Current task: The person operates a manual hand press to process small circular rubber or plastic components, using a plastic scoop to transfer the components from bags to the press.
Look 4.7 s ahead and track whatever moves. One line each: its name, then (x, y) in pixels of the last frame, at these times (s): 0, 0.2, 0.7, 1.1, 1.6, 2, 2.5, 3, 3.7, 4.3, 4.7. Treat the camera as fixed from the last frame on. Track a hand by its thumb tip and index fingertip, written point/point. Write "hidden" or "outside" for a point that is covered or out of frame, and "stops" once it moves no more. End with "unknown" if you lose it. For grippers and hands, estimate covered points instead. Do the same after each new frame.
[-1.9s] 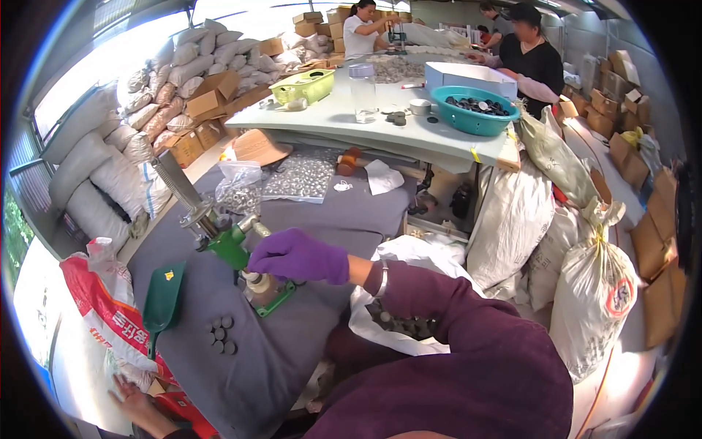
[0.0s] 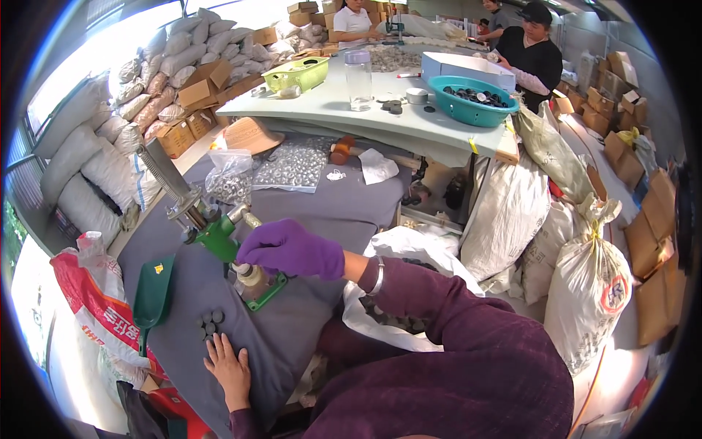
press lever with red knob: (253, 222) (253, 221) (251, 221) (251, 223) (260, 232) (238, 217) (244, 233) (257, 236) (248, 230) stops
dark round cap: hidden hidden hidden hidden (214, 350) (225, 295) (224, 290) hidden hidden hidden hidden
dark round cap: (217, 317) (217, 317) (217, 317) (217, 317) (217, 317) (217, 317) (217, 317) (227, 300) (243, 274) hidden hidden
left hand: (242, 352)/(223, 338) (241, 352)/(223, 337) (244, 353)/(233, 338) (236, 356)/(230, 343) (239, 334)/(224, 326) (251, 283)/(224, 270) (251, 271)/(222, 265) (230, 318)/(224, 311) (254, 272)/(225, 263) (215, 305)/(200, 300) (240, 322)/(233, 311)
right hand: (251, 260)/(244, 261) (251, 260)/(243, 260) (251, 259)/(243, 259) (251, 260)/(243, 261) (241, 226)/(232, 231) (224, 196)/(207, 198) (262, 247)/(252, 249) (246, 234)/(238, 238) (236, 209)/(228, 223) (268, 280)/(262, 278) (251, 251)/(240, 252)

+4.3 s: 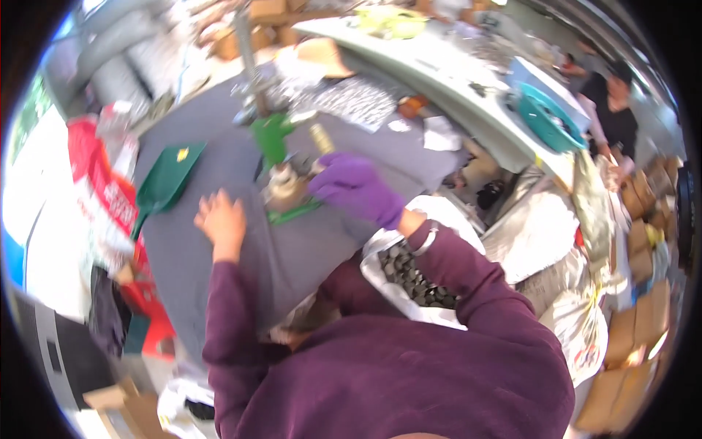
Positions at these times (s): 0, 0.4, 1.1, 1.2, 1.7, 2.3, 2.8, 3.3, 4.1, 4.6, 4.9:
press lever with red knob: (322, 140) (331, 134) (339, 137) (338, 138) (329, 141) (333, 131) stops
dark round cap: (213, 216) (213, 216) (213, 216) (213, 216) (231, 211) (254, 205) (285, 179) hidden hidden hidden hidden
dark round cap: (212, 229) (212, 229) (212, 229) (212, 229) (212, 229) (212, 229) (212, 229) (212, 229) (276, 186) (283, 182) (283, 181)
left hand: (236, 204)/(221, 194) (254, 230)/(252, 216) (293, 182)/(261, 163) (294, 178)/(261, 163) (221, 206)/(209, 200) (261, 208)/(250, 199) (297, 181)/(281, 173) (266, 191)/(252, 178) (281, 188)/(268, 172) (298, 178)/(264, 161) (299, 177)/(265, 161)
right hand: (321, 194)/(316, 189) (326, 156)/(313, 152) (331, 117)/(315, 126) (333, 122)/(317, 131) (338, 182)/(328, 178) (334, 110)/(317, 121) (336, 116)/(320, 132) (343, 187)/(335, 182) (335, 109)/(319, 124) (333, 117)/(320, 127) (334, 117)/(320, 127)

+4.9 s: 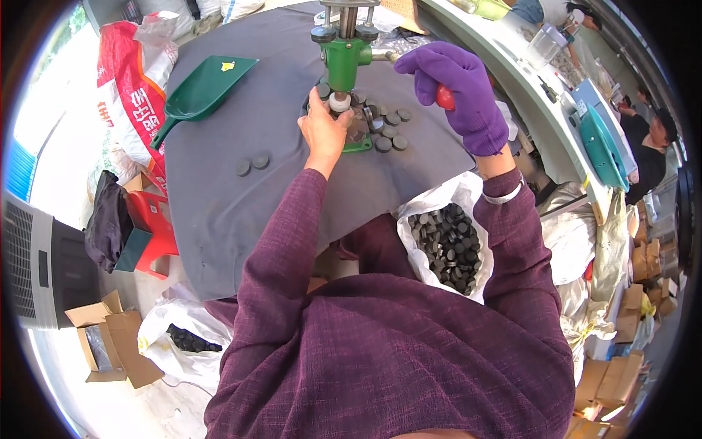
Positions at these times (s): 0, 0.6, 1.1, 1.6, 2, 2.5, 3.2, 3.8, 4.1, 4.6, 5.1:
press lever with red knob: (421, 77) (400, 83) (401, 82) (404, 81) (408, 76) (417, 72) (398, 79) (414, 68) (416, 72) (404, 84) (406, 50)
dark round cap: (242, 167) (242, 167) (242, 167) (242, 167) (250, 162) (327, 118) hidden hidden hidden hidden hidden
dark round cap: (260, 160) (260, 160) (260, 160) (260, 160) (260, 160) (260, 160) (268, 156) (274, 153) (330, 118) hidden hidden
left hand: (349, 115)/(316, 90) (318, 75)/(318, 86) (347, 81)/(353, 84) (229, 150)/(225, 138) (251, 166)/(246, 152) (330, 126)/(313, 98) (305, 126)/(293, 106) (283, 153)/(271, 134) (333, 125)/(311, 95) (343, 118)/(316, 88) (283, 155)/(276, 140)
right hand: (427, 58)/(406, 65) (397, 135)/(390, 128) (398, 131)/(392, 127) (402, 122)/(393, 118) (416, 81)/(399, 84) (427, 52)/(403, 59) (400, 127)/(391, 120) (436, 44)/(407, 51) (428, 53)/(403, 64) (404, 127)/(395, 125) (430, 32)/(407, 20)

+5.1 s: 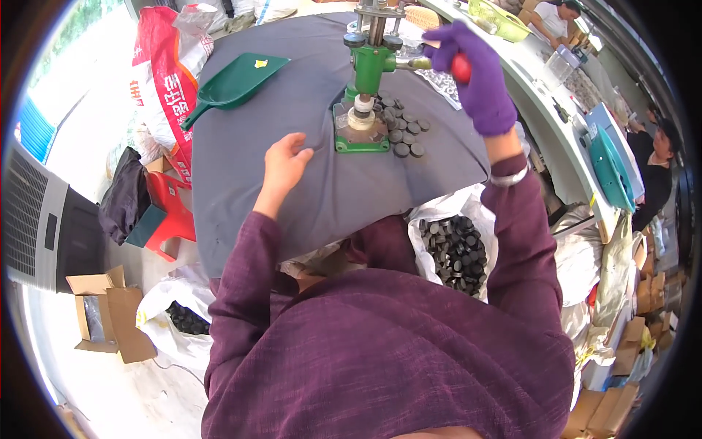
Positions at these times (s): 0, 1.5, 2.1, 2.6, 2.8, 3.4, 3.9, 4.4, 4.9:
green plastic scoop: (238, 82) (237, 81) (219, 86) (151, 355) (184, 356) (178, 329) (194, 316) (192, 327) (186, 317)
press lever with red knob: (428, 64) (417, 37) stops
left hand: (308, 151)/(302, 136) (195, 111)/(184, 110) (193, 118)/(188, 135) (156, 400)/(160, 409) (179, 388)/(178, 393) (171, 348)/(169, 350) (205, 316)/(205, 316) (194, 339)/(195, 340) (192, 317)/(192, 319)
right hand: (448, 48)/(429, 36) (240, 189)/(239, 167) (227, 202)/(228, 184) (228, 204)/(226, 178) (231, 200)/(227, 177) (234, 194)/(230, 176) (235, 190)/(232, 173) (238, 188)/(235, 174) (234, 193)/(231, 177)

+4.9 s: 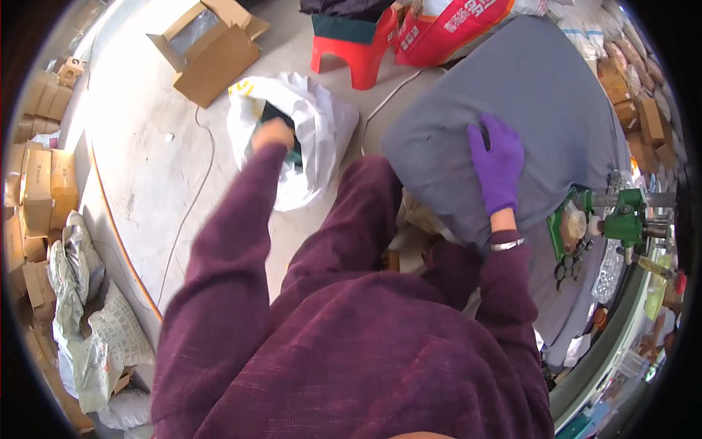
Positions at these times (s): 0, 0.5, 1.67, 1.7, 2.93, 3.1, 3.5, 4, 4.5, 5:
green plastic scoop: (279, 127) (277, 116) (282, 115) (284, 117) (279, 141) (269, 142) (263, 140) (234, 173) (263, 109) (482, 107)
heap of dark round caps: hidden hidden hidden hidden hidden (267, 130) (266, 134) (236, 167) (277, 102) (492, 111)
left hand: (282, 133)/(278, 133) (282, 137)/(279, 138) (292, 145)/(281, 132) (294, 148)/(283, 136) (294, 164)/(300, 165) (273, 171)/(275, 176) (271, 168)/(273, 175) (231, 212)/(235, 220) (223, 162)/(223, 175) (427, 87)/(411, 96)
right hand: (473, 129)/(484, 117) (476, 132)/(484, 120) (479, 137)/(483, 122) (480, 138)/(484, 124) (496, 147)/(496, 128) (478, 139)/(480, 119) (486, 142)/(489, 127) (481, 138)/(484, 123) (470, 145)/(479, 128) (553, 187)/(545, 164)

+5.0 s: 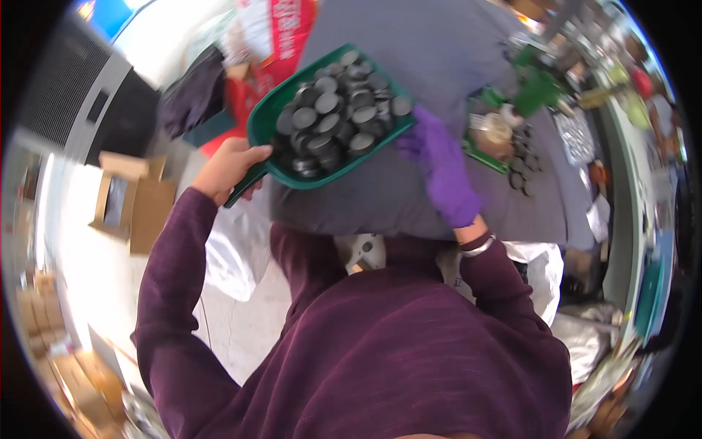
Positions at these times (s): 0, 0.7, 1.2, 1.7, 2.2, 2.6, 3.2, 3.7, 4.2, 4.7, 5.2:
green plastic scoop: (326, 119) (384, 89) (372, 77) (359, 58) (366, 29) (357, 16) (378, 4) outside (417, 8) (507, 7) (485, 16)
heap of dark round caps: (335, 115) (408, 92) (420, 92) (420, 91) (423, 77) (435, 80) (440, 85) (424, 81) (480, 71) stops
left hand: (270, 145)/(266, 161) (328, 53)/(296, 51) (318, 29)/(297, 24) (313, 0)/outside outside outside outside outside (370, 44)/(369, 33) (494, 19)/(495, 19) (461, 14)/(462, 16)
right hand: (436, 130)/(421, 112) (434, 140)/(433, 127) (434, 145)/(446, 126) (364, 170)/(359, 152) (378, 137)/(380, 123) (380, 129)/(384, 114) (405, 77)/(411, 65) (425, 106)/(428, 88) (412, 147)/(412, 128) (400, 173)/(397, 151) (397, 168)/(397, 142)

